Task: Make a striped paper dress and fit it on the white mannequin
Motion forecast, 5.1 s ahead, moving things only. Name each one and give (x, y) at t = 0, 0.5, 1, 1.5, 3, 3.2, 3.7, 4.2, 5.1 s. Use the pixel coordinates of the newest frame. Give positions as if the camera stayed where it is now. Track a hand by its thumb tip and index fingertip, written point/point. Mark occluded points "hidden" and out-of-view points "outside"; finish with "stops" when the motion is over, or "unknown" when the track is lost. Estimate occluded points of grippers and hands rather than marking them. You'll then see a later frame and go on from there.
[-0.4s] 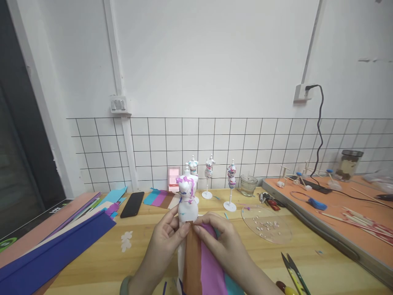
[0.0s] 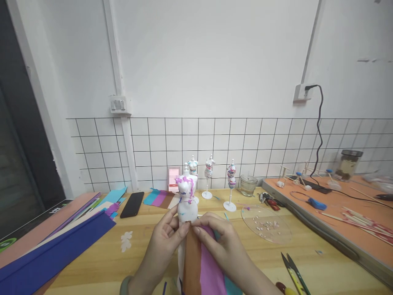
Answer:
white mannequin with pink marks: (187, 204) (189, 205) (189, 206) (190, 206) (191, 210) (190, 211) (190, 212) (189, 216) (187, 212)
left hand: (190, 220)/(184, 196) (193, 224)/(186, 201) (194, 226)/(186, 201) (194, 227)/(187, 202) (186, 220)/(192, 202) (193, 225)/(196, 209) (193, 226)/(191, 204) (195, 233)/(196, 213) (196, 231)/(194, 209)
right hand: (196, 228)/(190, 230) (195, 230)/(188, 234) (196, 227)/(195, 228) (197, 226)/(197, 230) (197, 228)/(197, 202) (195, 229)/(197, 202) (198, 236)/(191, 213) (200, 238)/(188, 222) (200, 237)/(196, 244)

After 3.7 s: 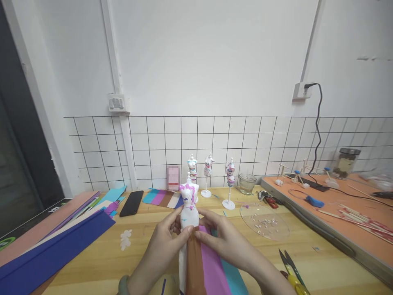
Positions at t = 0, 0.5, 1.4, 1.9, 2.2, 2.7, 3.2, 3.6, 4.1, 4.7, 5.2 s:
striped paper skirt: (206, 264) (206, 265) (204, 262) (204, 263) (205, 264) (205, 264) (207, 265) (203, 262) (200, 263) (194, 267) (200, 266)
left hand: (192, 224)/(190, 203) (194, 231)/(195, 211) (195, 229)/(193, 208) (193, 228)/(190, 203) (194, 230)/(192, 206) (194, 232)/(192, 205) (198, 233)/(197, 206) (195, 225)/(192, 204) (189, 223)/(185, 197) (188, 224)/(189, 197) (190, 226)/(191, 201)
right hand: (196, 233)/(190, 211) (199, 236)/(187, 221) (199, 235)/(195, 242) (200, 232)/(196, 238) (198, 233)/(195, 240) (199, 231)/(199, 237) (198, 233)/(203, 235) (200, 234)/(200, 230) (198, 237)/(195, 241) (197, 247)/(190, 248) (199, 239)/(201, 245)

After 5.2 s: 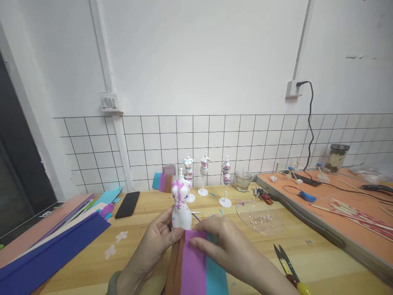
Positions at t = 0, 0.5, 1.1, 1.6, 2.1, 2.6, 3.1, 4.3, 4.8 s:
left hand: (184, 226)/(186, 200) (190, 230)/(190, 202) (192, 236)/(193, 207) (190, 237)/(191, 203) (191, 235)/(192, 206) (192, 237)/(193, 208) (196, 233)/(195, 216) (190, 231)/(183, 203) (188, 232)/(182, 198)
right hand: (194, 239)/(196, 245) (192, 234)/(195, 243) (192, 236)/(194, 243) (193, 242)/(187, 247) (193, 236)/(192, 241) (194, 234)/(194, 239) (193, 234)/(194, 239) (194, 236)/(192, 236) (193, 246)/(190, 248)

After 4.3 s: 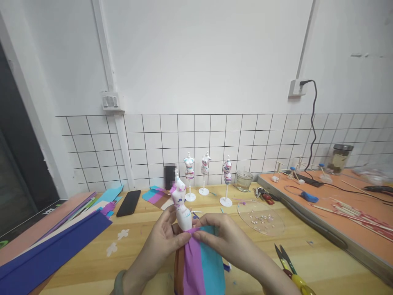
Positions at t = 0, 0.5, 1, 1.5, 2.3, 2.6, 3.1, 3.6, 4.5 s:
striped paper skirt: (197, 264) (196, 266) (202, 264) (202, 265) (202, 266) (202, 266) (203, 265) (205, 264) (198, 267)
left hand: (191, 230)/(184, 202) (189, 231)/(183, 197) (191, 232)/(185, 196) (192, 232)/(180, 195) (191, 234)/(186, 199) (191, 234)/(183, 197) (195, 233)/(190, 201) (188, 232)/(189, 202) (188, 230)/(182, 199)
right hand: (195, 235)/(192, 235) (194, 245)/(191, 247) (197, 233)/(195, 234) (195, 233)/(194, 233) (196, 237)/(193, 239) (196, 234)/(196, 237) (194, 234)/(195, 232) (196, 240)/(197, 233) (195, 238)/(194, 239)

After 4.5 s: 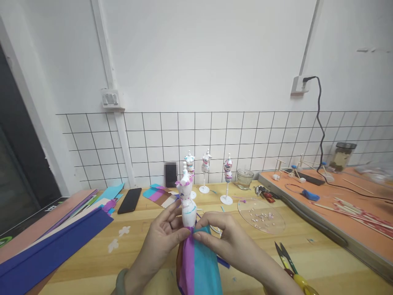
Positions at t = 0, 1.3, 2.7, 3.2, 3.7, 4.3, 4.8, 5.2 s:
white mannequin with pink marks: (188, 207) (189, 207) (180, 198) (183, 201) (188, 203) (191, 204) stops
striped paper skirt: (198, 264) (200, 262) (194, 254) (190, 259) (193, 260) stops
left hand: (188, 228)/(182, 197) (192, 222)/(189, 204) (185, 211)/(181, 197) (186, 215)/(182, 197) (191, 220)/(189, 198) (192, 224)/(192, 201) stops
right hand: (195, 236)/(194, 236) (196, 231)/(196, 231) (189, 239)/(192, 241) (191, 226)/(193, 233) (193, 232)/(190, 234) (195, 229)/(196, 234) stops

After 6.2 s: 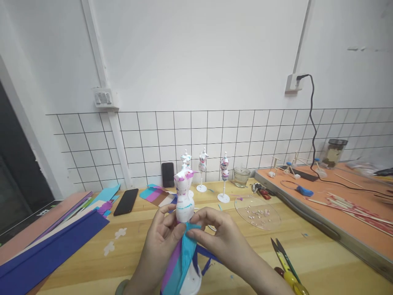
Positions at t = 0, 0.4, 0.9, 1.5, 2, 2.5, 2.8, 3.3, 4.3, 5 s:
striped paper skirt: (181, 260) (181, 259) (190, 261) (190, 263) (189, 263) (185, 259) stops
left hand: (186, 221)/(180, 207) (185, 220)/(179, 207) (188, 222)/(182, 211) (186, 224)/(182, 208) (185, 223)/(182, 207) (182, 219)/(177, 204) (181, 219)/(177, 205) (180, 220)/(175, 205) (179, 222)/(172, 200) (181, 223)/(178, 202)
right hand: (189, 232)/(189, 226) (189, 231)/(188, 234) (192, 228)/(190, 231) (193, 228)/(192, 231) (191, 228)/(190, 232) (191, 228)/(191, 231) (188, 232)/(188, 237) (189, 228)/(190, 236) (187, 231)/(188, 242) (189, 228)/(190, 238)

